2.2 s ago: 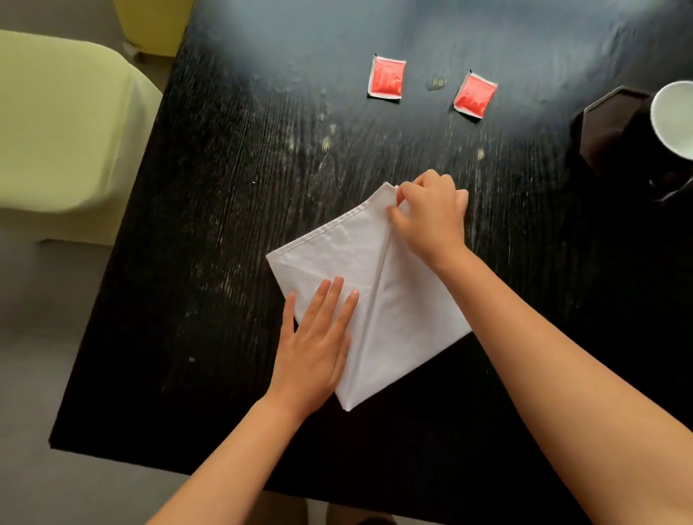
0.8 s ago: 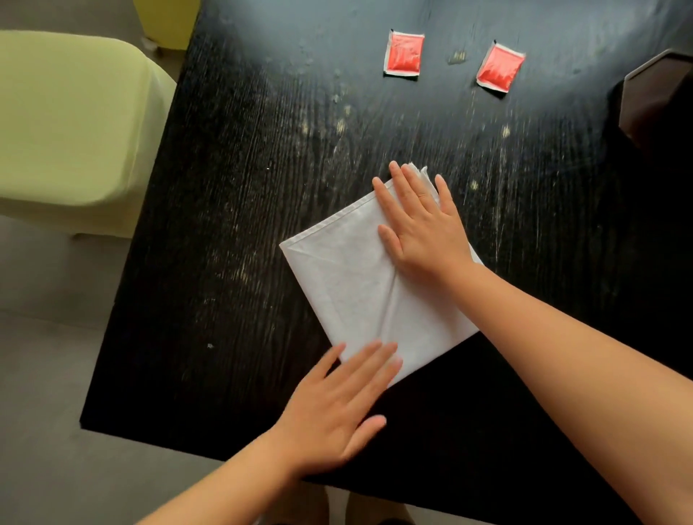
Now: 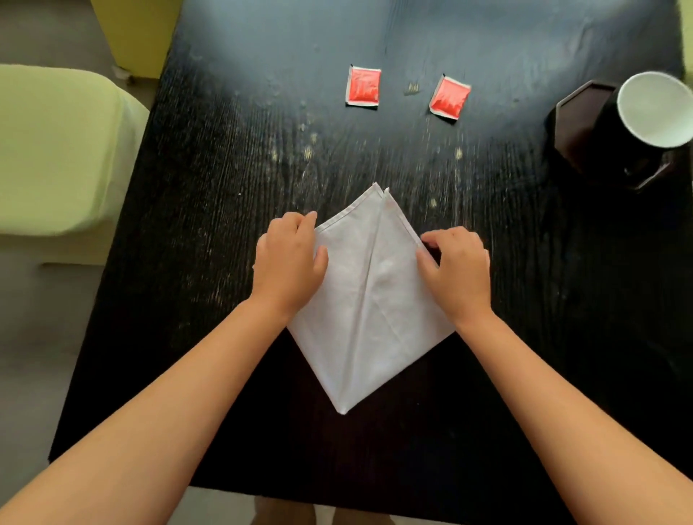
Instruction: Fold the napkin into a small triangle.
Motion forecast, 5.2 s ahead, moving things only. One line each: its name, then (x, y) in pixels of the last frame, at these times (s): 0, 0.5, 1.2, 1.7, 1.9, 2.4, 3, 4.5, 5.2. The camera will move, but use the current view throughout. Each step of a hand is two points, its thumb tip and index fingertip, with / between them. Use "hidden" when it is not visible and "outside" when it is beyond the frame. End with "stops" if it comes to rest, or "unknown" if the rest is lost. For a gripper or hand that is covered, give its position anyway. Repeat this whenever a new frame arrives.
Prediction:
white cloth napkin: (366, 294) (366, 294) (410, 144) (373, 288) (369, 285) (366, 289) (367, 285) (363, 329) (359, 280)
left hand: (319, 244)/(309, 210) (317, 242)/(316, 237) (305, 141)/(308, 141) (351, 301)/(349, 246) (351, 285)/(331, 233) (350, 292)/(337, 240) (327, 394)/(357, 348) (312, 384)/(314, 377) (305, 265)/(305, 264)
right hand: (424, 249)/(426, 239) (417, 247)/(416, 235) (498, 141)/(503, 135) (415, 287)/(416, 244) (391, 279)/(404, 234) (351, 216)/(344, 175) (380, 294)/(370, 253) (414, 368)/(410, 371) (407, 254)/(404, 261)

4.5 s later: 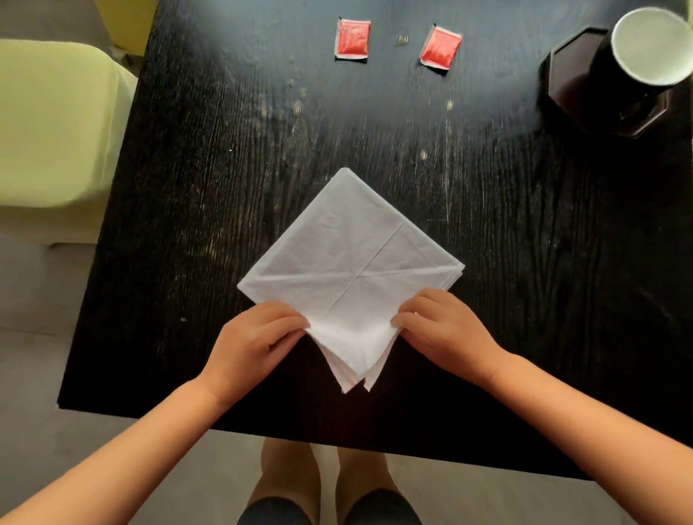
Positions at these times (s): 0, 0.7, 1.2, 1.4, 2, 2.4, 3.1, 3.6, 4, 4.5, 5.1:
white cloth napkin: (353, 277) (349, 230) (348, 227) (349, 230) (351, 230) (356, 232) (368, 226) (319, 201) (303, 236) (310, 238) (311, 240)
left hand: (303, 327)/(306, 324) (295, 216)/(296, 216) (300, 205)/(286, 167) (344, 229)/(341, 188) (285, 243)/(275, 204) (383, 231)/(373, 181) (358, 196)/(330, 161) (309, 212)/(331, 232) (240, 261)/(252, 247) (320, 258)/(301, 221) (293, 286)/(268, 243)
right hand: (404, 314)/(400, 318) (397, 203)/(394, 212) (392, 205)/(402, 169) (354, 218)/(354, 176) (405, 233)/(427, 195) (441, 252)/(458, 232) (432, 237)/(430, 240) (308, 237)/(293, 224) (323, 220)/(319, 181) (315, 222)/(298, 192) (331, 199)/(322, 156)

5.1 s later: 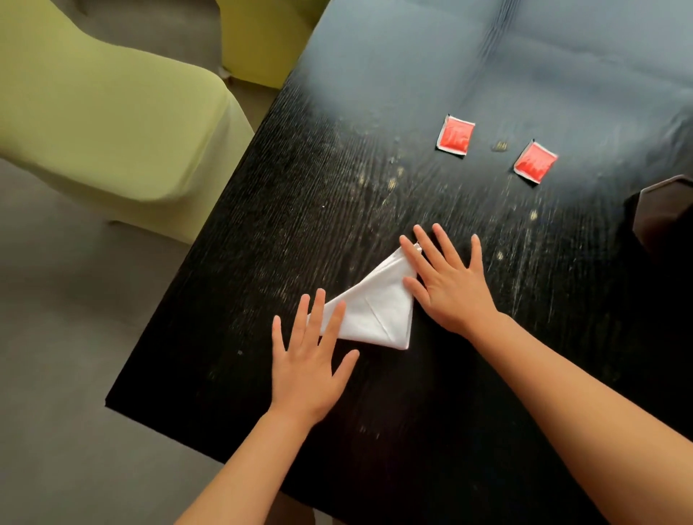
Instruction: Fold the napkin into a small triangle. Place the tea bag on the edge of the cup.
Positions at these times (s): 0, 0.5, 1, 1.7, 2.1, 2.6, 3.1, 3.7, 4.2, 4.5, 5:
white cloth napkin: (377, 308) (369, 307) (366, 288) (638, 310) outside outside (676, 342) (688, 340) outside outside outside
left hand: (349, 349)/(335, 301) (335, 342)/(334, 333) (341, 305)/(352, 307) (518, 253)/(537, 241) outside (676, 324)/(670, 324) (623, 315)/(628, 318) (663, 367)/(692, 319) (672, 363)/(674, 313) (671, 305)/(644, 283) (489, 158)/(482, 141)
right hand: (405, 275)/(405, 234) (394, 297)/(410, 285) (388, 290)/(390, 276) outside outside outside outside (671, 376)/outside outside outside (575, 173)/(572, 159)

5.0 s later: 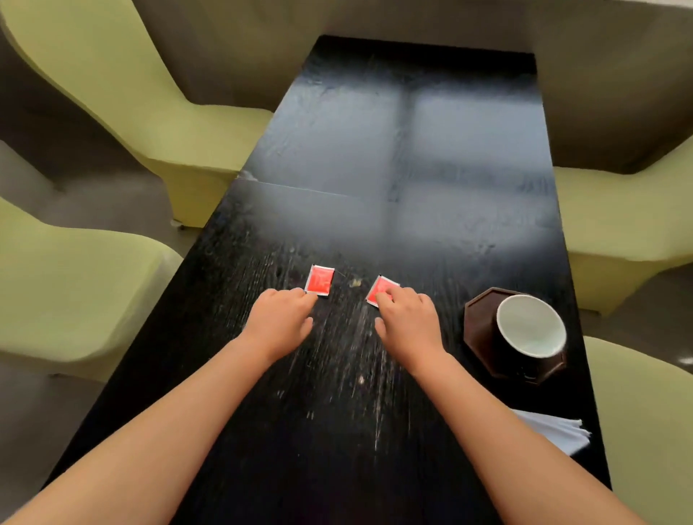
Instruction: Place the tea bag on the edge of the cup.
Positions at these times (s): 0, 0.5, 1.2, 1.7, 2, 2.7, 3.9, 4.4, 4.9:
red tea bag packet: (319, 280) (321, 281) (320, 281) (320, 276) (315, 296) (352, 353) (540, 413) (670, 331) (597, 256)
red tea bag packet: (381, 290) (369, 299) (383, 291) (370, 300) (392, 299) (360, 346) (536, 401) (662, 325) (594, 255)
left hand: (314, 312)/(313, 298) (313, 300)/(322, 270) (302, 299)/(307, 296) (311, 280)/(308, 281) (298, 292)/(300, 295) (339, 347)/(339, 341) (496, 389)/(530, 394) (622, 313)/(642, 314) (575, 241)/(577, 240)
right hand: (379, 315)/(380, 302) (365, 308)/(368, 278) (380, 317)/(376, 314) (378, 310)/(377, 307) (411, 303)/(410, 301) (382, 338)/(380, 336) (566, 414)/(588, 420) outside (626, 259)/(630, 257)

